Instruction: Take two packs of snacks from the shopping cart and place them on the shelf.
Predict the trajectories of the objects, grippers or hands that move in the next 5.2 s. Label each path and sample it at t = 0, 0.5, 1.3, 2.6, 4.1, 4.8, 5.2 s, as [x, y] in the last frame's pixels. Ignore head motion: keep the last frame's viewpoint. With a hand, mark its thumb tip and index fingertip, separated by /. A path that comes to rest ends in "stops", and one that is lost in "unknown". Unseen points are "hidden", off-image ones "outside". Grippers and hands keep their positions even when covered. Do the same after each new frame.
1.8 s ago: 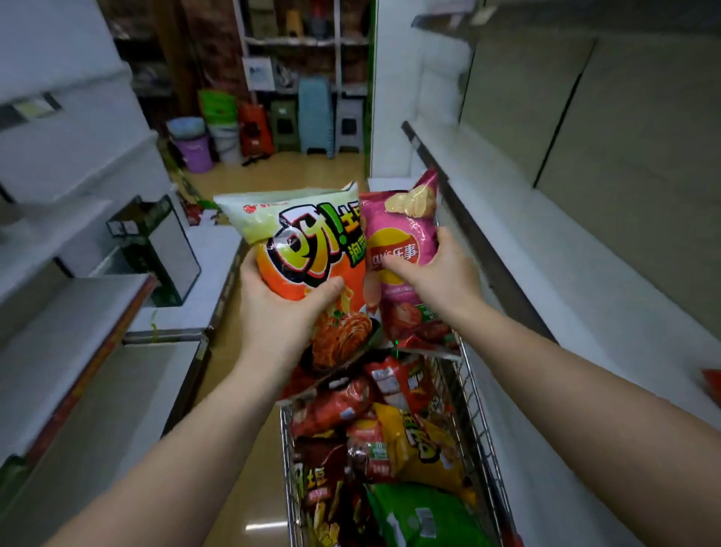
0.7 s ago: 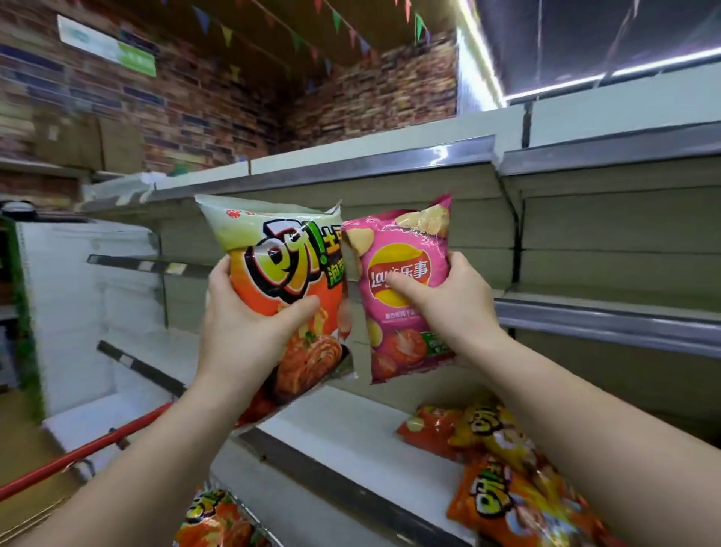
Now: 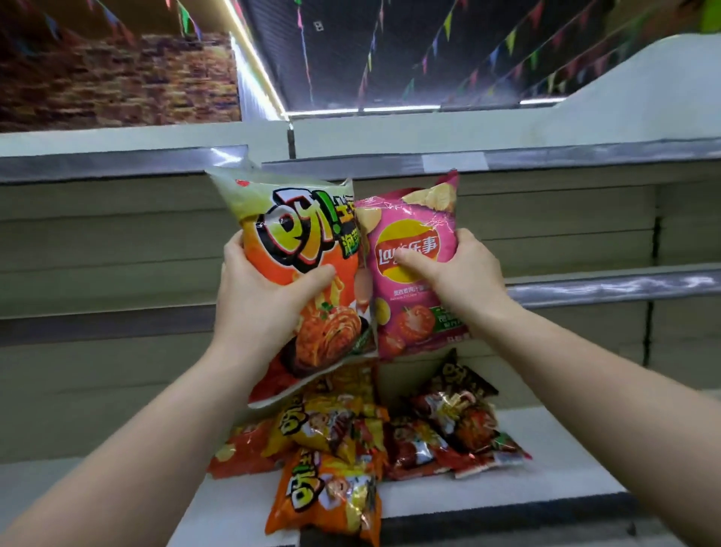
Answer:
orange and pale green potato snack bag: [310, 276] [500, 316] outside outside outside outside outside
pink Lay's chip bag: [412, 266] [670, 326] outside outside outside stops
left hand: [332, 267]/[261, 225] [534, 306]/[449, 252] outside outside outside outside outside
right hand: [392, 245]/[424, 237] [631, 282]/[686, 269] outside outside outside outside outside

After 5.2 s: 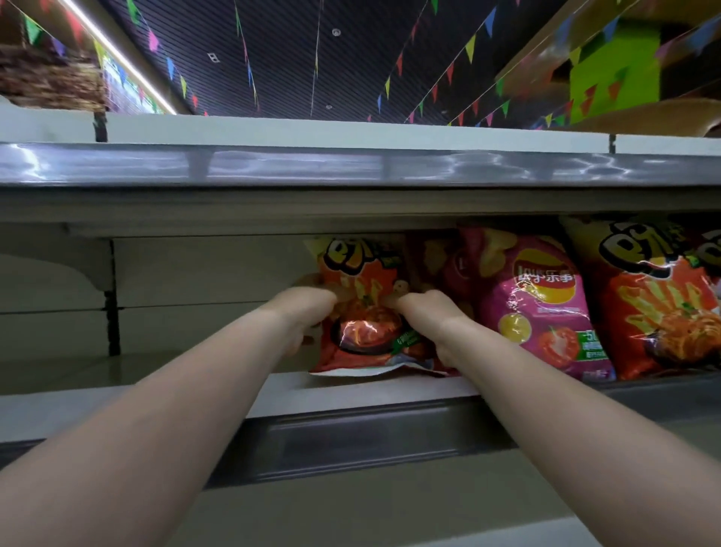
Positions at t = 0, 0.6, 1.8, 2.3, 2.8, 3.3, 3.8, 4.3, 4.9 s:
left hand: [348, 294]/[346, 303] [365, 296]/[368, 292] [10, 322]/[18, 304] unknown
right hand: [381, 296]/[395, 302] [385, 299]/[394, 296] [136, 322]/[148, 284] unknown

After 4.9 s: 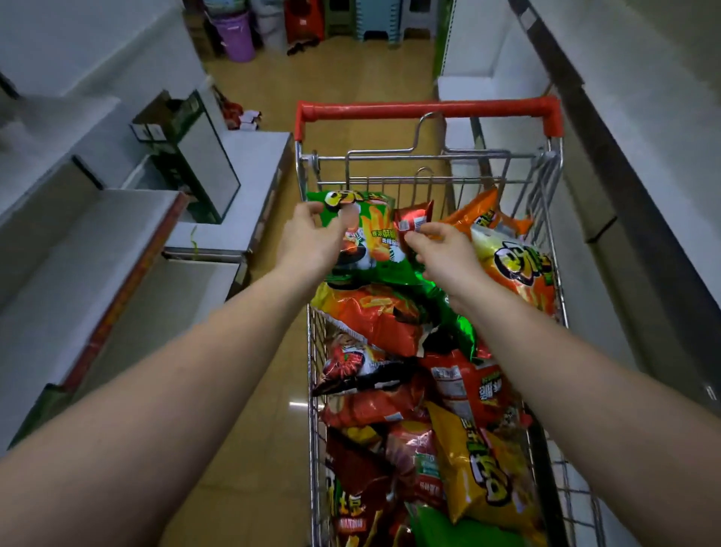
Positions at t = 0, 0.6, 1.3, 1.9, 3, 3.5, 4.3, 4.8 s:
green potato snack bag with chef picture: [363, 235] [371, 246] [580, 225] [672, 286] outside hidden hidden hidden
orange and pale green potato snack bag: [518, 268] [518, 268] [518, 268] [511, 297] outside hidden hidden hidden
left hand: [347, 207]/[320, 201] [376, 205]/[348, 233] [477, 225]/[477, 238] [544, 283]/[475, 267] outside unknown
right hand: [404, 228]/[416, 224] [384, 211]/[386, 234] [588, 201]/[593, 200] [692, 259]/[694, 256] outside unknown

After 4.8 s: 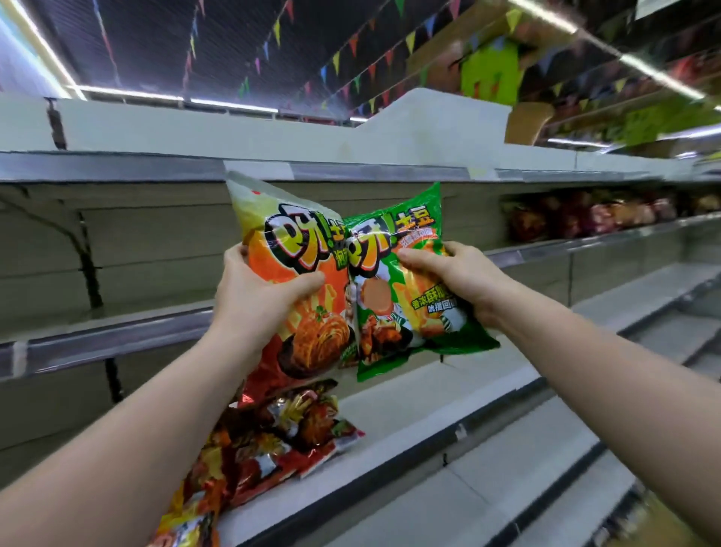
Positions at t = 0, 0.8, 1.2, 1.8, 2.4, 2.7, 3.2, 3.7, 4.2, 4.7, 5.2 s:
green potato snack bag with chef picture: [408, 282] [640, 273] [667, 249] [614, 218] [572, 216] [555, 218] [554, 224] [552, 217] [551, 209] [549, 201] [549, 201]
orange and pale green potato snack bag: [297, 288] [517, 271] [561, 250] [560, 224] [590, 214] [611, 210] [602, 212] [594, 218] [577, 215] [565, 215] [576, 215]
left hand: [327, 274]/[260, 243] [554, 261]/[490, 236] [595, 235]/[539, 218] [574, 210]/[564, 212] [600, 211]/[582, 203] [622, 212]/[592, 205] [602, 209]/[584, 203] [606, 209]/[581, 207] [591, 213]/[559, 197] [574, 224]/[552, 207] [578, 211]/[553, 203]
right hand: [394, 254]/[408, 256] [618, 252]/[620, 254] [649, 235]/[651, 241] [603, 206]/[605, 215] [557, 201]/[558, 209] [547, 206]/[545, 210] [549, 203]/[545, 205] [596, 196]/[579, 204] [572, 200]/[567, 205] [567, 212]/[553, 203] [577, 199]/[573, 196]

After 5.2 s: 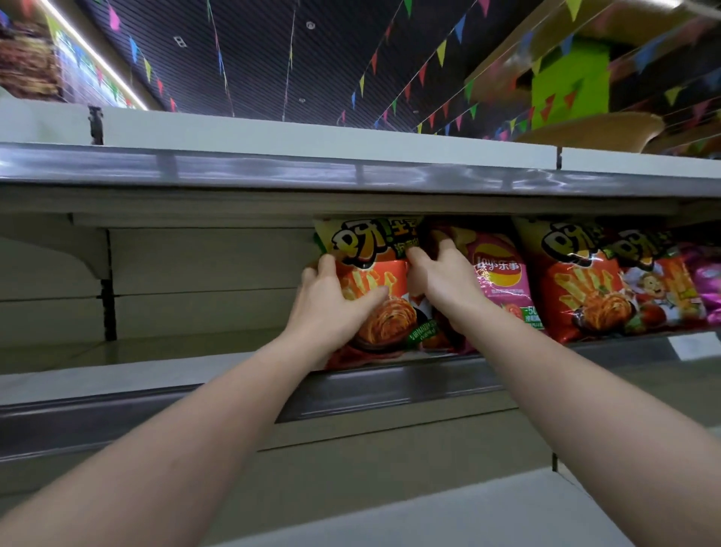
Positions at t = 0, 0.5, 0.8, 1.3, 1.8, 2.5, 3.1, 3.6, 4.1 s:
orange and pale green potato snack bag: [379, 293] [353, 291] [353, 291] hidden hidden hidden hidden hidden hidden
left hand: [387, 282]/[339, 253] [298, 259]/[275, 235] [135, 274]/[125, 249] outside unknown
right hand: [410, 245]/[432, 237] [338, 251]/[343, 213] [195, 276]/[197, 247] outside unknown

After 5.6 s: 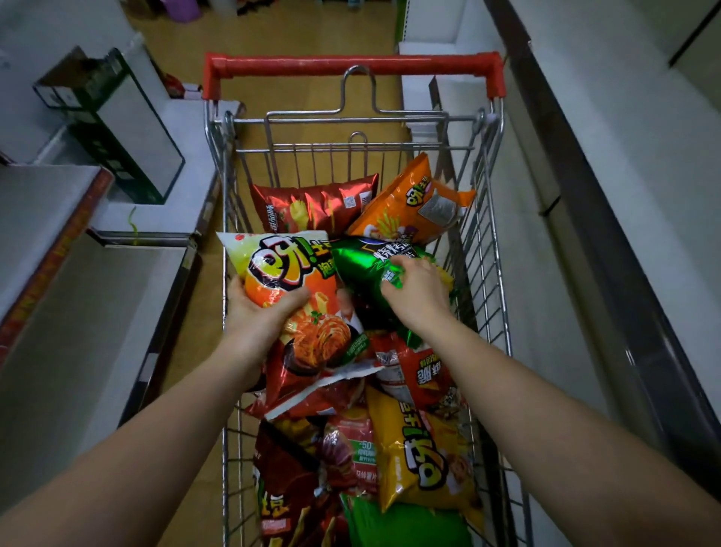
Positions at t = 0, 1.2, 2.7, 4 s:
orange and pale green potato snack bag: [302, 310] [293, 318] [296, 359] outside
shiny green barbecue chip bag: [381, 276] [375, 284] [390, 343] outside
left hand: [309, 291]/[263, 268] [301, 292]/[242, 273] [320, 346]/[240, 305] unknown
right hand: [380, 278]/[392, 251] [414, 303]/[415, 269] [361, 330]/[394, 314] unknown

